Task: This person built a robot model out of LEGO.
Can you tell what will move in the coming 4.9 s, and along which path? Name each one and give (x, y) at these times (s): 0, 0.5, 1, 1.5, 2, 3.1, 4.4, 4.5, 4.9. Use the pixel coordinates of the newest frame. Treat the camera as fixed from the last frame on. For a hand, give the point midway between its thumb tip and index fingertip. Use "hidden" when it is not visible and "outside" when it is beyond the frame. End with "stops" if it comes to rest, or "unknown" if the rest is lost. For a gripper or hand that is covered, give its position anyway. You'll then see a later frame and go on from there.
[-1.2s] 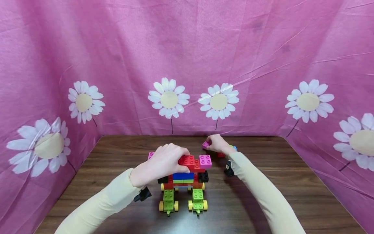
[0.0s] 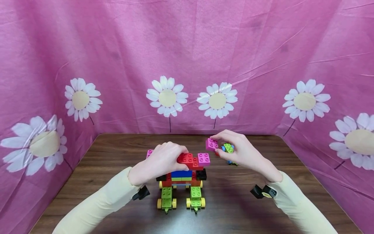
pink square LEGO brick: (212, 144) (212, 154) stops
left hand: (191, 165) (191, 165) (193, 165) (203, 165) (207, 163) stops
right hand: (217, 147) (218, 155) (217, 156) stops

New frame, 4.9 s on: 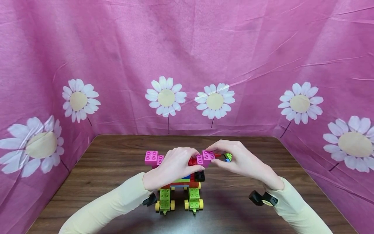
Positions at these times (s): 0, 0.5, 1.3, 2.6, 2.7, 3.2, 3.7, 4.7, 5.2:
left hand: (205, 164) (205, 164) (202, 162) (202, 162) (202, 162) (202, 162) (202, 161) (202, 161) (191, 159)

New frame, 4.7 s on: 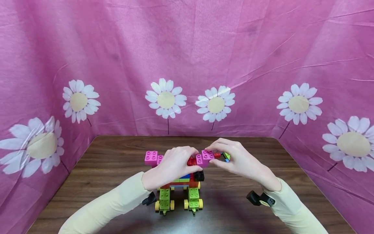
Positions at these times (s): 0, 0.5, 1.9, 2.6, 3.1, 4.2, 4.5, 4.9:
pink square LEGO brick: (207, 155) (207, 156) (208, 155) (208, 156) (209, 157) (209, 156) (213, 156) (218, 154)
red square LEGO brick: (217, 155) (217, 155) (217, 155) (217, 153) (217, 153) (216, 149) (215, 139) (207, 134)
multicolored wheeled LEGO robot model: (179, 179) (179, 179) (180, 179) (179, 178) (180, 180) (181, 179) (184, 178) (188, 176)
left hand: (204, 164) (193, 162) (173, 163) (168, 162) (166, 163) (166, 164) (169, 164) (174, 164)
right hand: (212, 158) (211, 158) (223, 144) (219, 152) (220, 157) (221, 151) (220, 141) (214, 135)

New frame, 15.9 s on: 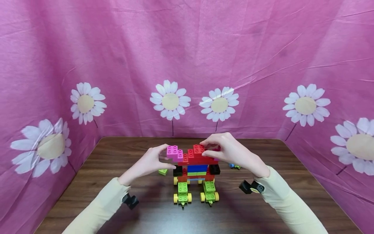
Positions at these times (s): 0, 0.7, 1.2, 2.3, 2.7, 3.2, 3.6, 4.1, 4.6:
lime green square LEGO brick: (163, 172) (164, 169) (164, 169) (165, 138) (176, 136) (192, 142) (197, 144) (198, 146) (201, 148)
left hand: (178, 161) (167, 170) (167, 171) (168, 141) (180, 139) (196, 144) (200, 148) (202, 149) (205, 151)
right hand: (205, 152) (205, 154) (206, 154) (209, 154) (212, 153) (213, 155) (211, 157) stops

